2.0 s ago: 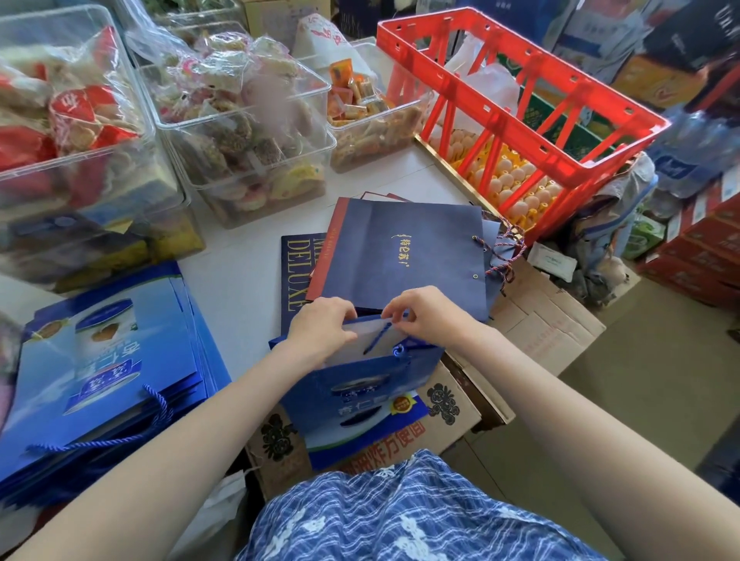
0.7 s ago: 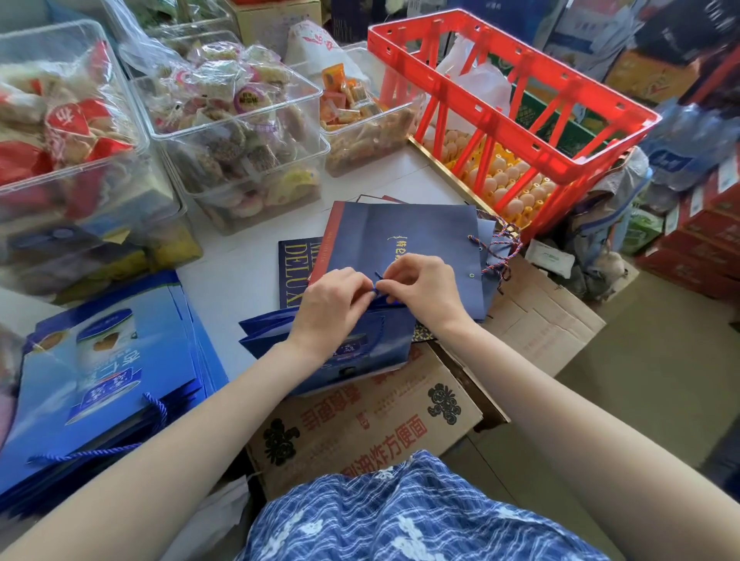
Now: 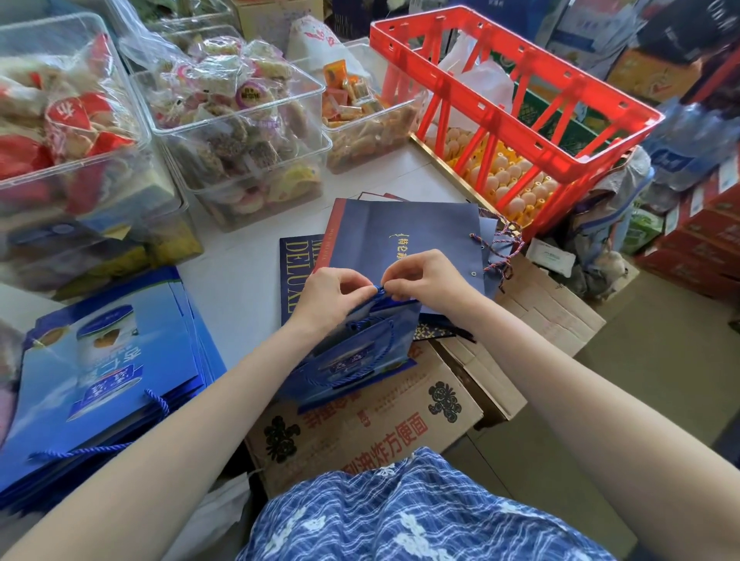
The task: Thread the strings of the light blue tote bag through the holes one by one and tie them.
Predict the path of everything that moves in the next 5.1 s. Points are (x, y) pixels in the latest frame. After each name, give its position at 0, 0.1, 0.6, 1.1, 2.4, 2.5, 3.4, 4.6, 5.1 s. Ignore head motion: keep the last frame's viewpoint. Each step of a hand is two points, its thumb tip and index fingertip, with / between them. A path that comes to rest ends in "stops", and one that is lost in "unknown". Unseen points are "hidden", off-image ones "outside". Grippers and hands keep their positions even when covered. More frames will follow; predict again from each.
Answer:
light blue tote bag: (353, 356) (354, 353) (350, 367) (349, 353) (349, 349) (348, 345) (326, 363) (331, 364) (335, 355)
left hand: (374, 286)/(372, 287) (374, 285)/(372, 288) (383, 299)/(381, 294) (376, 287)/(372, 285) (313, 310)/(315, 318) (316, 306)/(318, 313) (279, 318)/(292, 314) (302, 290)/(309, 332) (304, 303)/(305, 308)
right hand: (386, 285)/(382, 286) (385, 280)/(382, 279) (388, 292)/(382, 295) (372, 293)/(376, 288) (352, 303)/(340, 305) (341, 317)/(325, 317) (318, 356)/(326, 352) (321, 299)/(314, 302) (317, 304)/(311, 303)

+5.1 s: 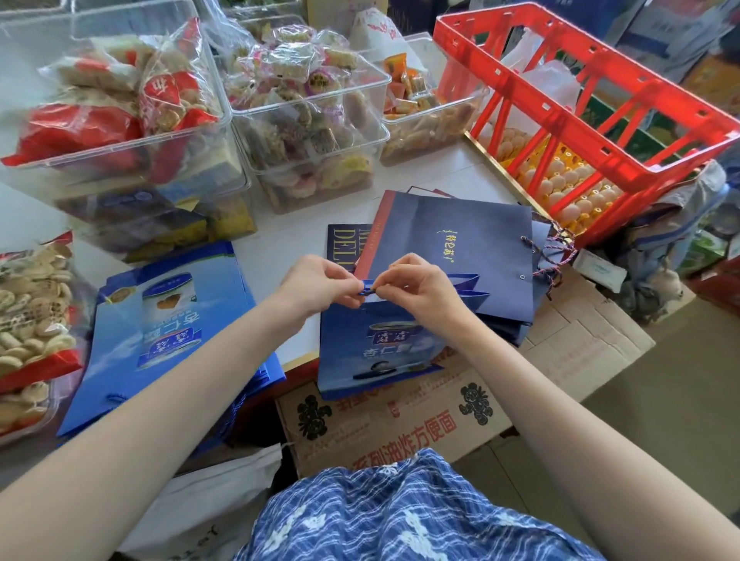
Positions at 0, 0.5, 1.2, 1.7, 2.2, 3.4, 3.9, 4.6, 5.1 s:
light blue tote bag: (387, 339) (385, 338) (377, 341) (381, 330) (385, 334) (368, 356) (374, 353) (368, 346) (362, 357)
left hand: (362, 285)/(363, 290) (362, 289)/(362, 288) (354, 277)/(347, 281) (354, 259)/(361, 261) (356, 262)/(355, 281) (348, 275)/(345, 278) (358, 284)/(360, 287) (354, 287)/(352, 275) (367, 301)/(364, 302)
right hand: (374, 288)/(369, 286) (365, 290)/(359, 284) (353, 291)/(349, 284) (364, 259)/(363, 251) (356, 272)/(354, 265) (362, 283)/(356, 283) (374, 289)/(363, 289) (368, 272)/(371, 255) (404, 257)/(401, 244)

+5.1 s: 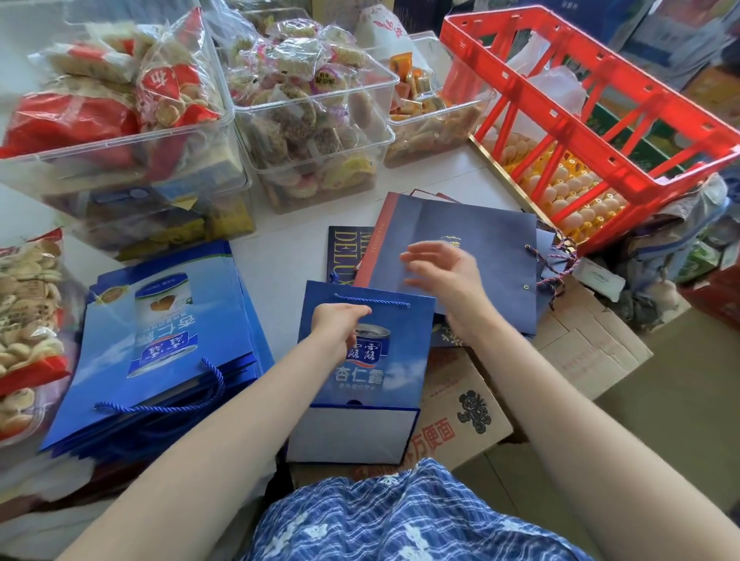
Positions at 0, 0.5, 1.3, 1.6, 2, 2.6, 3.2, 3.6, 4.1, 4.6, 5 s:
light blue tote bag: (364, 368) (365, 414) (372, 371) (384, 358) (401, 361) (384, 338) (371, 399) (362, 395) (404, 414) (438, 296) (271, 288)
left hand: (370, 310)/(367, 310) (346, 354)/(350, 353) (374, 301)/(402, 319) (348, 317)/(347, 286) (360, 331)/(354, 286) (339, 333)/(330, 310) (352, 334)/(343, 325) (339, 321)/(333, 323) (386, 341)/(385, 342) (402, 274)/(390, 282) (157, 348)/(183, 352)
right hand: (411, 267)/(408, 253) (390, 352)/(391, 324) (397, 352)/(398, 307) (411, 310)/(405, 293) (381, 319)/(366, 301) (357, 298)/(370, 280) (364, 297)/(386, 279) (398, 288)/(411, 288) (390, 376)/(400, 343) (548, 394)/(548, 373) (345, 374)/(365, 340)

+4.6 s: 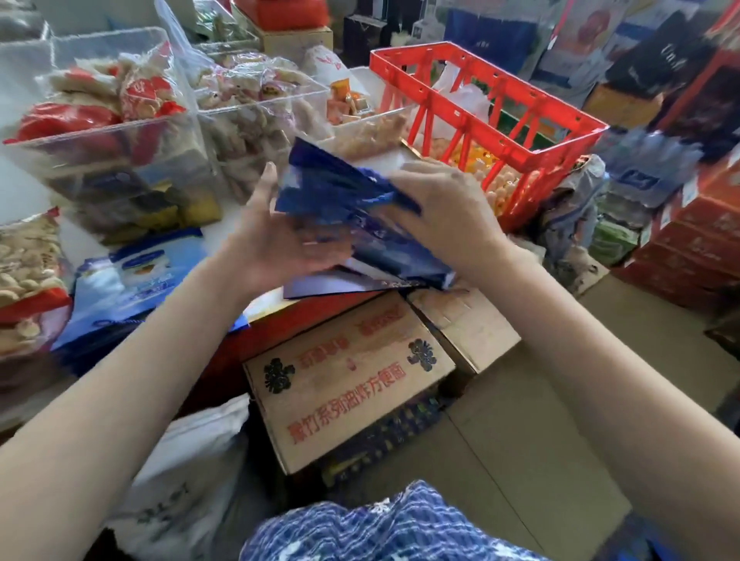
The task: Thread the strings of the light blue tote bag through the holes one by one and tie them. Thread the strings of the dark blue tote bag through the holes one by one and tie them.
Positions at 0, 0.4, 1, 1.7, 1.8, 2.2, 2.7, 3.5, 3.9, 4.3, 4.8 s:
light blue tote bag: (358, 226) (232, 238) (168, 281) (160, 288) (157, 286) (128, 285) stops
dark blue tote bag with red trim: (385, 220) (385, 220) (385, 220) (385, 220) (385, 220) (385, 220) (385, 220) (378, 219) (386, 231) (379, 228) (371, 231)
left hand: (302, 165)/(311, 199) (144, 231)/(162, 233) (105, 305)/(75, 294) (99, 323)/(93, 327) (105, 311)/(101, 306) (266, 273)/(268, 263) (403, 278)/(394, 249) (421, 270)/(401, 252) (381, 297)/(368, 281) (345, 284)/(349, 288) (331, 250)/(311, 247)
right hand: (375, 199)/(380, 196) (279, 254)/(299, 248) (180, 297)/(202, 269) (172, 296)/(192, 271) (183, 283)/(203, 260) (331, 251)/(339, 238) (441, 257)/(443, 261) (436, 237)/(430, 230) (447, 241)/(442, 246) (430, 246)/(426, 253) (442, 219)/(437, 218)

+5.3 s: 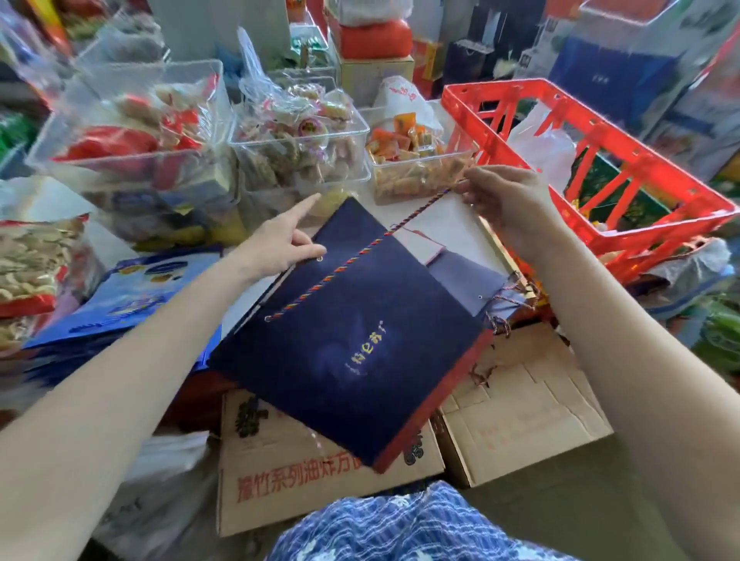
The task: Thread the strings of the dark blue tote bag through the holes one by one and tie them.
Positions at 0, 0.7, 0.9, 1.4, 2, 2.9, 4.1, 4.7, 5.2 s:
dark blue tote bag with red trim: (356, 335) (332, 433) (356, 461) (391, 469) (297, 427) (373, 284) (440, 261) (446, 270) (439, 278)
left hand: (322, 250)/(320, 198) (338, 363)/(340, 363) (340, 407)/(341, 408) (364, 408)/(364, 411) (326, 334)/(324, 339) (367, 201)/(388, 174) (501, 173)/(499, 163) (507, 180)/(501, 178) (505, 191)/(500, 193)
right hand: (470, 175)/(462, 177) (445, 283)/(444, 278) (450, 264)/(448, 260) (437, 253)/(431, 240) (413, 325)/(402, 324) (408, 193)/(409, 184) (522, 198)/(516, 192) (516, 191)/(520, 187) (504, 199)/(517, 199)

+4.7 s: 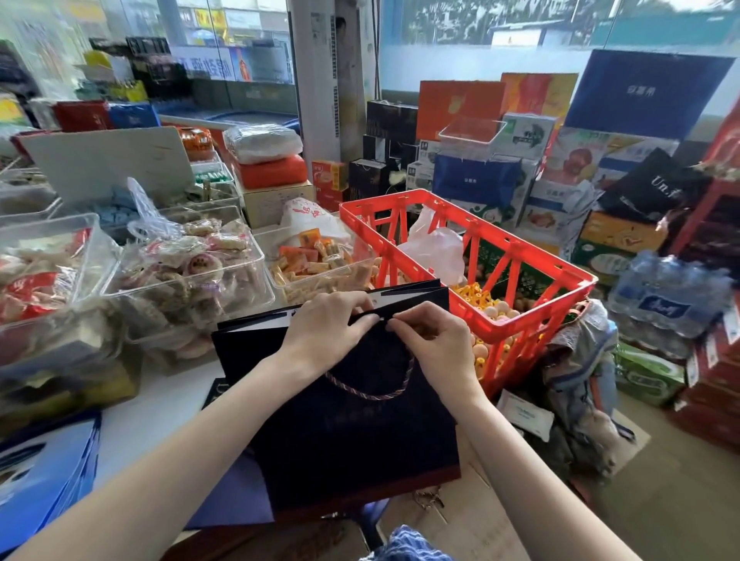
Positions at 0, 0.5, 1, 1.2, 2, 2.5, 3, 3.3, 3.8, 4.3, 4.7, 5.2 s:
dark blue tote bag with red trim: (347, 407) (338, 422) (333, 444) (322, 468) (319, 499) outside outside outside outside outside outside outside
left hand: (379, 312)/(375, 308) (378, 324)/(373, 327) (386, 361)/(386, 363) (374, 369)/(373, 368) (295, 412)/(309, 402) (283, 465)/(295, 450) (272, 508)/(280, 501) (247, 540)/(258, 535) outside outside/(271, 552) outside outside
right hand: (390, 322)/(391, 319) (379, 332)/(391, 331) (376, 376)/(402, 366) (375, 398)/(404, 383) (380, 375)/(377, 374) (372, 412)/(361, 419) (349, 548)/(357, 545) (336, 551)/(331, 557) (333, 415)/(332, 415) (333, 470)/(334, 480) (283, 540)/(270, 559) outside

